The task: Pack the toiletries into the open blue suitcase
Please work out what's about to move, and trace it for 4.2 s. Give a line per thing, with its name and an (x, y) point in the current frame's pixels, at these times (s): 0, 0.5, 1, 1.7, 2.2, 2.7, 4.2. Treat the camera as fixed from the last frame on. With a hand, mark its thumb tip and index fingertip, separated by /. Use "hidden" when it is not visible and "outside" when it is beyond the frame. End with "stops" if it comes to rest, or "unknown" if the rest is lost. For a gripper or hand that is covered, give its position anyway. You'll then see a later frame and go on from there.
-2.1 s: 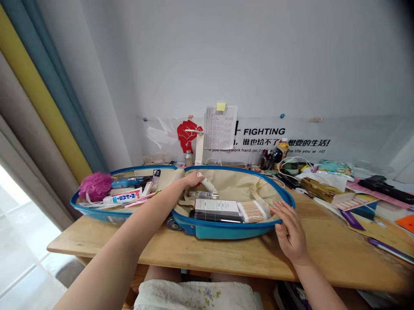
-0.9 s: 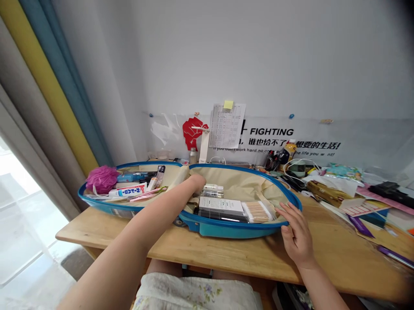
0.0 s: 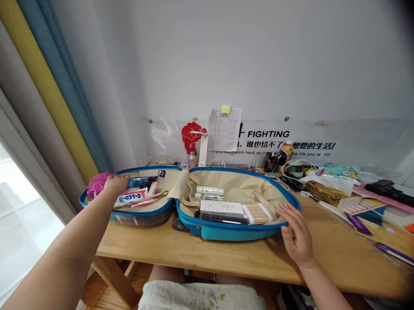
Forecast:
slim blue bottle: (134, 183) (199, 169) (243, 197) (237, 199) stops
toothpaste tube: (130, 197) (130, 197) (130, 197) (130, 197) (130, 197) (134, 196) (249, 189)
left hand: (135, 186)/(134, 181) (194, 176)/(195, 168) (236, 199)/(234, 194) (228, 185)/(227, 181) (138, 190)/(136, 186) (127, 201)/(131, 192) (243, 190)/(241, 185)

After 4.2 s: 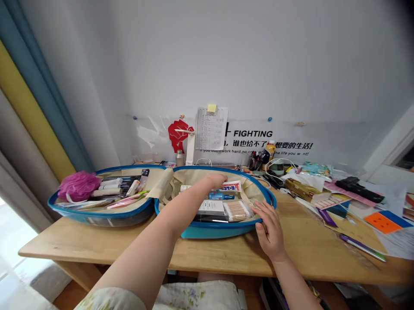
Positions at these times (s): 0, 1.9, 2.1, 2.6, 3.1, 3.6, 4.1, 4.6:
toothpaste tube: (228, 187) (211, 193) stops
magenta bath pouf: (79, 186) hidden (87, 153) (242, 173) (240, 188) stops
flat pink and green packet: hidden hidden hidden hidden hidden (126, 201) (128, 201) (147, 172)

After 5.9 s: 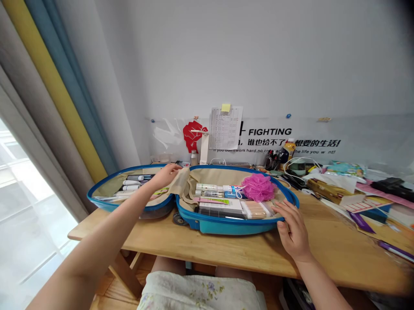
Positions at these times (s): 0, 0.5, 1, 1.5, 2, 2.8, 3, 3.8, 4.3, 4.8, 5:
flat pink and green packet: hidden (153, 196) (157, 188) (206, 192) (216, 206) stops
flat pink and green packet: hidden hidden hidden (152, 194) (152, 194) (154, 191) (154, 191) (212, 203) stops
left hand: (178, 172)/(182, 170) (158, 195)/(156, 192) (159, 188)/(157, 187) (206, 192)/(210, 189) (208, 208)/(215, 199) (157, 195)/(153, 193) (157, 194)/(155, 191) (207, 203)/(208, 201) (204, 213)/(208, 205) (208, 209)/(209, 205) (206, 197)/(207, 195)

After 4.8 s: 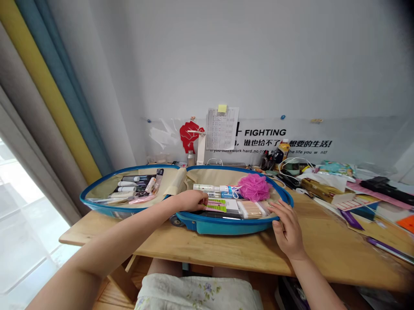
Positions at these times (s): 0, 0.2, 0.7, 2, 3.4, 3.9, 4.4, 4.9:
round pink sponge: (140, 200) (140, 200) (143, 199) (207, 208) stops
small white and peach box: (151, 184) (151, 184) (151, 184) (151, 184) (151, 182) (168, 161) (206, 180) (205, 181)
left hand: (204, 209)/(205, 206) (202, 197)/(203, 195) (139, 206)/(148, 196) (195, 213)/(202, 204) (152, 187)/(149, 184) (167, 169)/(164, 167) (204, 182)/(204, 178) (205, 180)/(205, 176)

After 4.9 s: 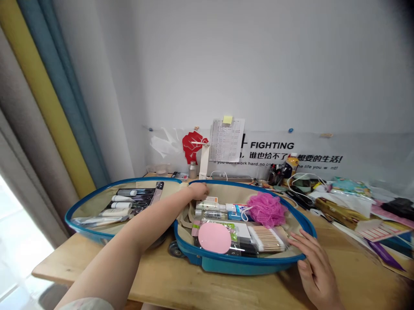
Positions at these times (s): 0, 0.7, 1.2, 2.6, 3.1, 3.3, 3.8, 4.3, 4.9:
small bottle with blue label: (127, 193) (129, 192) hidden (209, 216) hidden hidden hidden hidden hidden
small white bottle: (122, 199) hidden hidden hidden hidden (121, 199) (158, 192) (195, 184) (213, 210)
left hand: (208, 196)/(208, 192) (130, 195)/(130, 190) unknown

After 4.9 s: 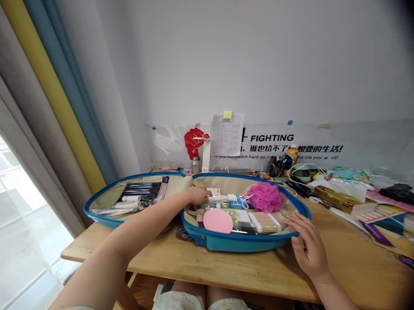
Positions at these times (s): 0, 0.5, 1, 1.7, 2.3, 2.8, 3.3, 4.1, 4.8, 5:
small white bottle: (131, 198) hidden hidden hidden (210, 192) stops
cream cosmetic tube: (126, 205) (126, 205) (126, 205) (126, 205) (126, 205) (126, 205) (127, 204) (129, 204) (135, 187) (171, 172)
left hand: (209, 202)/(210, 196) (191, 174)/(194, 175) unknown

